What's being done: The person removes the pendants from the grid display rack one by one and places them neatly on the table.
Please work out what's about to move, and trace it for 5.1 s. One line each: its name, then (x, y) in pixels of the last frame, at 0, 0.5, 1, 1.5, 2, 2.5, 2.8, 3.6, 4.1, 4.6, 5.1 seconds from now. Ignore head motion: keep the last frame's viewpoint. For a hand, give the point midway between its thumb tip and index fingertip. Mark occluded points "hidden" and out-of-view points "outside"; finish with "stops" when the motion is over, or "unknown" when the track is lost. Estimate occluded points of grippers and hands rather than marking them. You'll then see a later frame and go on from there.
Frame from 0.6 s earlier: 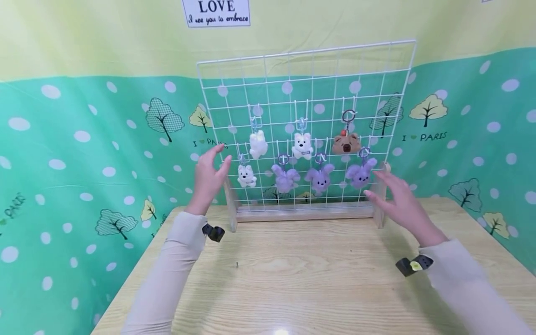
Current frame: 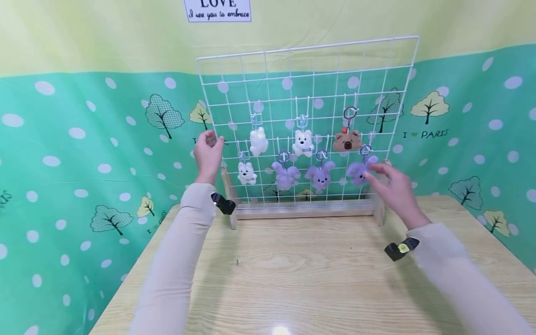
purple plush bunny keychain: (361, 172) (361, 172) (361, 172) (360, 172) (360, 173) (360, 172) (359, 172) (372, 176) (377, 199) (384, 215) (377, 232)
right hand: (366, 170) (369, 172) (369, 159) (367, 151) (365, 150) (366, 148) (368, 150) (380, 150) (385, 174) (391, 194) (383, 213)

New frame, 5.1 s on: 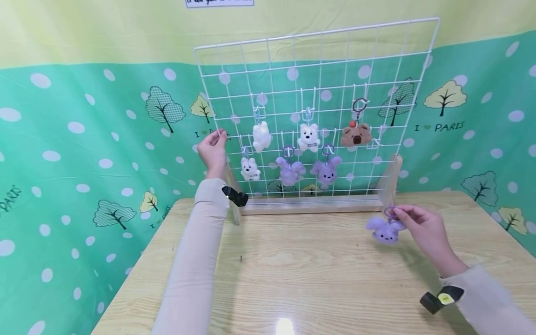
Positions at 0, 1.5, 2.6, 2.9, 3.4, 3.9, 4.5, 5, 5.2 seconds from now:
right hand: (392, 211) (379, 212) (364, 192) (350, 174) (339, 153) (332, 150) stops

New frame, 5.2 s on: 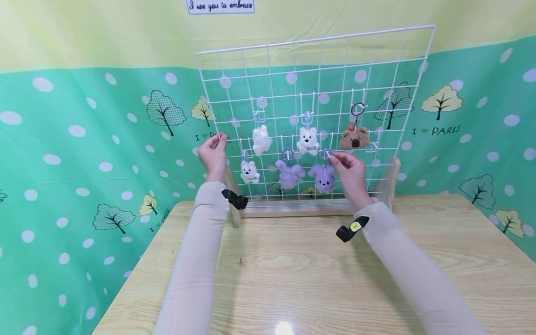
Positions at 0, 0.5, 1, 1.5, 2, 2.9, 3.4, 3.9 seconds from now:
purple plush bunny keychain: (323, 179) (326, 180) (332, 184) (336, 205) (344, 230) (361, 245) (357, 243) (357, 239)
right hand: (328, 155) (333, 155) (339, 160) (342, 182) (349, 209) (362, 225) (356, 217) (357, 214)

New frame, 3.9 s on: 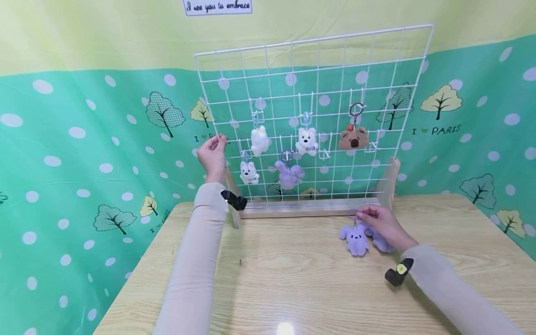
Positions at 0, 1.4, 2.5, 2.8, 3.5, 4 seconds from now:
right hand: (357, 215) (323, 190) (287, 161) (288, 157) (286, 157) (284, 159)

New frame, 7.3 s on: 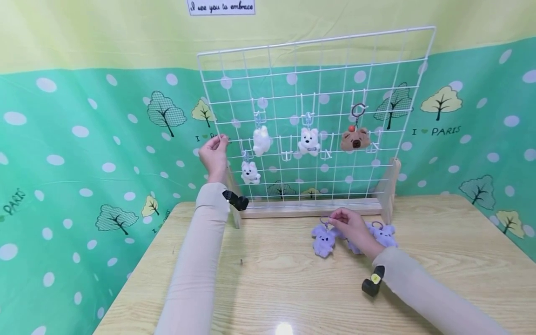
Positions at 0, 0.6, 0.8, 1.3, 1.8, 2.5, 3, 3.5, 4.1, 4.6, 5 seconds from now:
white plush dog keychain: (309, 141) (309, 141) (309, 141) (309, 141) (309, 141) (309, 141) (309, 141) (306, 141) (306, 143) (311, 152) (323, 184)
right hand: (328, 221) (321, 223) (320, 223) (327, 201) (332, 167) (312, 126) (306, 122) (306, 124) (308, 124) (312, 132) (323, 166)

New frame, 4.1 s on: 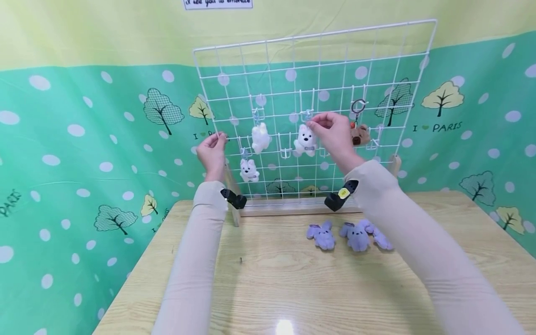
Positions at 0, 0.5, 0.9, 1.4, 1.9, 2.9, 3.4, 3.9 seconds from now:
white plush dog keychain: (306, 140) (310, 149) (322, 182) (338, 224) (337, 263) (333, 277) (333, 273) (333, 272)
right hand: (307, 121) (312, 129) (323, 163) (339, 207) (336, 246) (329, 260) (330, 255) (323, 233)

